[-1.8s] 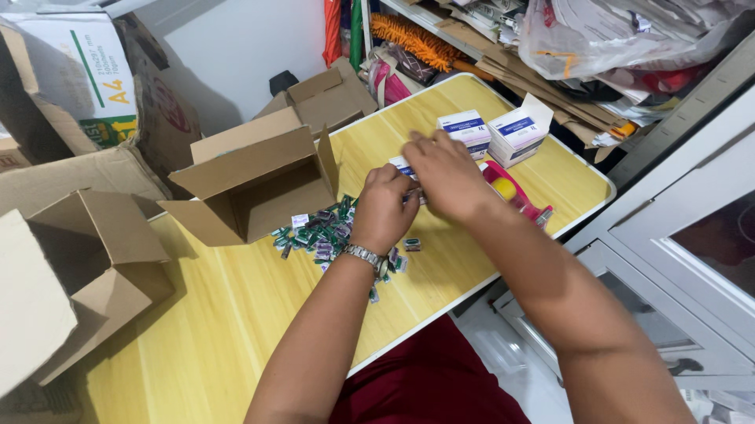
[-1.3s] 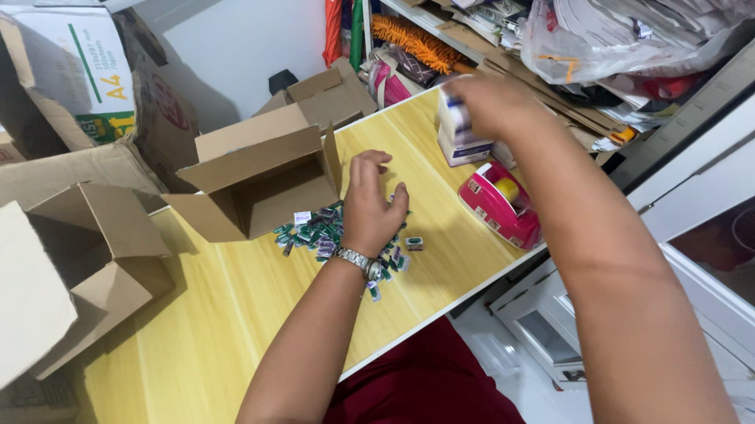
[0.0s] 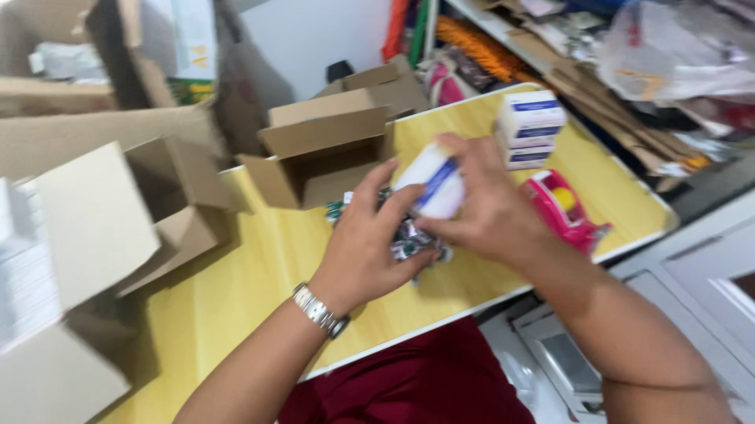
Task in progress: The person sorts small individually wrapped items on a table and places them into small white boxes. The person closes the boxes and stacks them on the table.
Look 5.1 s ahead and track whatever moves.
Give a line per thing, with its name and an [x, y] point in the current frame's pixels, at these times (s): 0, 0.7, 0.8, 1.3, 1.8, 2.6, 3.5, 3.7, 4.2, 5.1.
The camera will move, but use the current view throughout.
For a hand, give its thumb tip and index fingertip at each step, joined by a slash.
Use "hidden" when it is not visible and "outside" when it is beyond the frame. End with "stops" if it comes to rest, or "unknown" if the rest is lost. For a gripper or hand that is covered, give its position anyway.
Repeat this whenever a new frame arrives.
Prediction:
white and blue medicine box: [432, 186] [269, 273] [268, 269] [264, 270] [258, 277] [261, 274] [266, 269] stops
left hand: [426, 255]/[413, 192] [304, 305]/[292, 249] [300, 302]/[286, 246] [288, 288]/[275, 243] [285, 297]/[267, 251] [285, 292]/[270, 239] [267, 244]/[258, 214] [264, 236]/[263, 211] [257, 232]/[264, 227] [264, 285]/[276, 226]
right hand: [422, 225]/[442, 140] [303, 244]/[295, 232] [306, 258]/[293, 228] [300, 291]/[286, 232] [295, 315]/[278, 238] [282, 317]/[267, 236] [284, 281]/[300, 220] [289, 287]/[288, 216] [302, 293]/[284, 218] [303, 292]/[308, 217]

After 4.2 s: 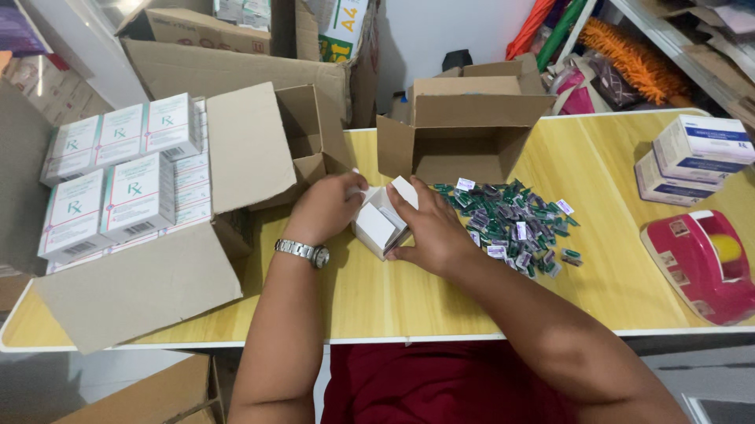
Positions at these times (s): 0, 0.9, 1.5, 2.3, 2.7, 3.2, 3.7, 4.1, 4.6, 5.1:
white and blue medicine box: [381, 224] [387, 225] [392, 219] [415, 203] stops
handful of green wrapped capsules: hidden hidden hidden [495, 184] [487, 183] [483, 176] [481, 179] [465, 212] [463, 214] [463, 219]
left hand: [357, 192]/[362, 189] [362, 244]/[380, 189] [382, 270]/[376, 182] [458, 236]/[450, 230] [494, 283]/[489, 278] [489, 259]/[494, 249] [442, 191]/[476, 199] [459, 191]/[481, 189] [450, 192]/[483, 196] [458, 191]/[490, 195]
right hand: [389, 260]/[388, 184] [391, 260]/[409, 188] [447, 226]/[444, 180] [477, 188]/[486, 179] [475, 183]/[486, 182] [475, 180]/[485, 175] [473, 182]/[485, 175] [469, 188]/[469, 177] [478, 228]/[466, 199] [494, 184]/[491, 178]

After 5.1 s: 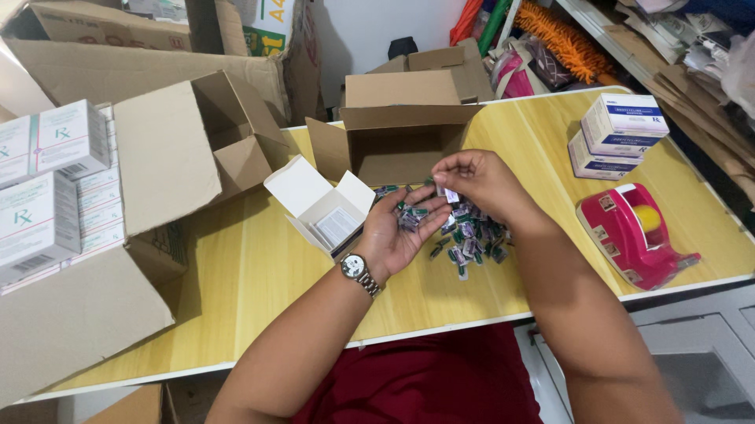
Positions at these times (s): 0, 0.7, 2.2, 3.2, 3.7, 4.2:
handful of green wrapped capsules: [412, 216] [413, 215] [417, 219] [416, 223] [428, 213] [415, 215]
left hand: [403, 189]/[435, 190] [403, 189]/[423, 194] [403, 189]/[432, 193] [401, 188]/[431, 186] [412, 188]/[444, 186] [390, 178]/[431, 177]
right hand: [438, 179]/[434, 173] [468, 156]/[453, 159] [418, 212]/[418, 205] [386, 180]/[381, 172] [314, 215]/[295, 195] [442, 223]/[427, 201]

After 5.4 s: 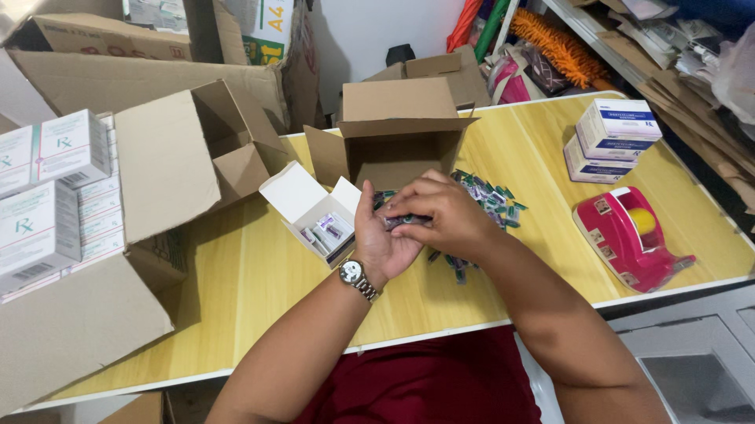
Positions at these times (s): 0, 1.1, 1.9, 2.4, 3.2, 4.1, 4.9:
handful of green wrapped capsules: [402, 219] [410, 221] [408, 225] [407, 223] [416, 238] hidden hidden
few green wrapped capsules: hidden hidden hidden hidden [450, 178] [442, 192] [442, 176]
left hand: [364, 180]/[424, 183] [383, 194]/[427, 177] [388, 197]/[434, 186] [386, 196]/[427, 186] [417, 203]/[422, 219] [354, 205]/[347, 214] [377, 220]/[372, 207]
right hand: [401, 237]/[391, 212] [428, 231]/[417, 212] [432, 206]/[431, 201] [433, 219]/[423, 205] [451, 185]/[449, 172] [440, 201]/[438, 191] [464, 151]/[429, 162]

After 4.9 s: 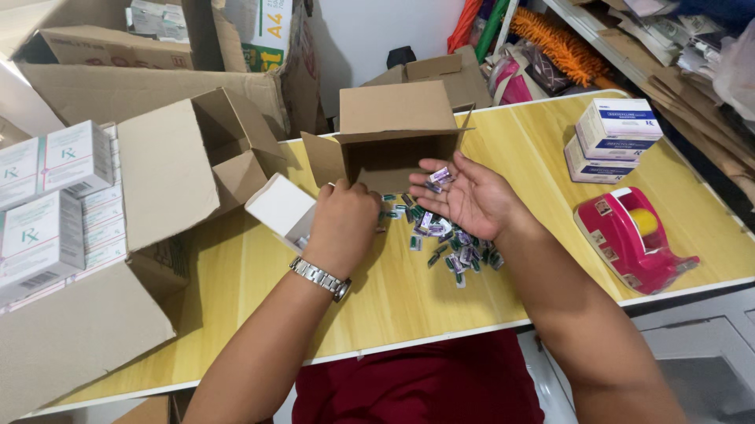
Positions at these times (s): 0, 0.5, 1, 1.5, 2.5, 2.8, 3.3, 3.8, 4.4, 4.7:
few green wrapped capsules: [439, 179] [438, 176] [433, 179] [441, 178] [442, 177] [442, 180] [437, 189] [417, 207] [423, 196] [340, 196]
left hand: [374, 224]/[369, 210] [400, 223]/[392, 196] [401, 230]/[402, 223] [402, 232]/[408, 220] [401, 225]/[415, 218] [411, 215]/[421, 206] [420, 203]/[420, 192] [403, 200]/[402, 191] [438, 237]/[444, 233] [476, 313]/[490, 332]
right hand: [460, 153]/[425, 165] [461, 149]/[421, 163] [460, 149]/[422, 164] [451, 165]/[429, 161] [461, 152]/[427, 164] [460, 151]/[426, 163] [447, 163]/[418, 176] [430, 184]/[407, 197] [429, 186]/[417, 184] [342, 210]/[329, 208]

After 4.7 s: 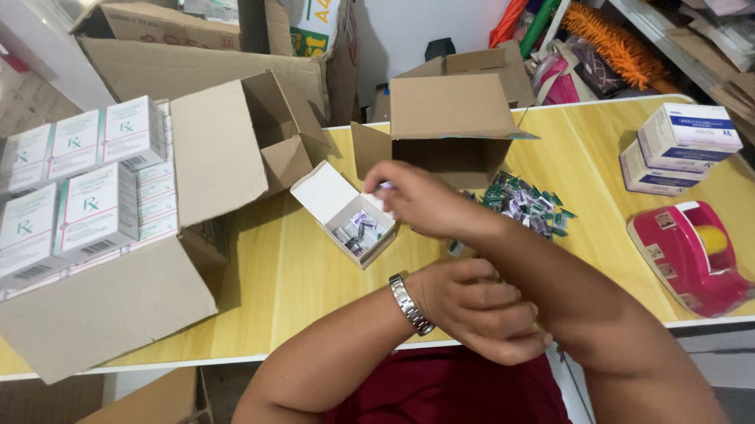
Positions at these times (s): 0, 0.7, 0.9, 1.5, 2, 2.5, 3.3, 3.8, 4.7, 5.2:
small bunch of wrapped capsules: hidden hidden hidden [468, 202] [453, 196] [451, 194] [425, 165] [356, 186] [353, 202] hidden
left hand: [525, 319]/[542, 340] [505, 267]/[513, 265] [499, 247]/[483, 191] [467, 223]/[467, 209] [454, 191]/[463, 180] [445, 195]/[455, 171] [425, 170]/[431, 149] [353, 192]/[365, 178] [352, 209]/[366, 200] [382, 181]/[382, 173]
right hand: [385, 201]/[373, 198] [451, 212]/[438, 205] [501, 220]/[501, 188] [486, 211]/[482, 195] [496, 186]/[488, 181] [492, 195]/[487, 193] [482, 198]/[480, 187] [478, 202]/[476, 188] [476, 204]/[473, 188] [473, 228]/[467, 205]

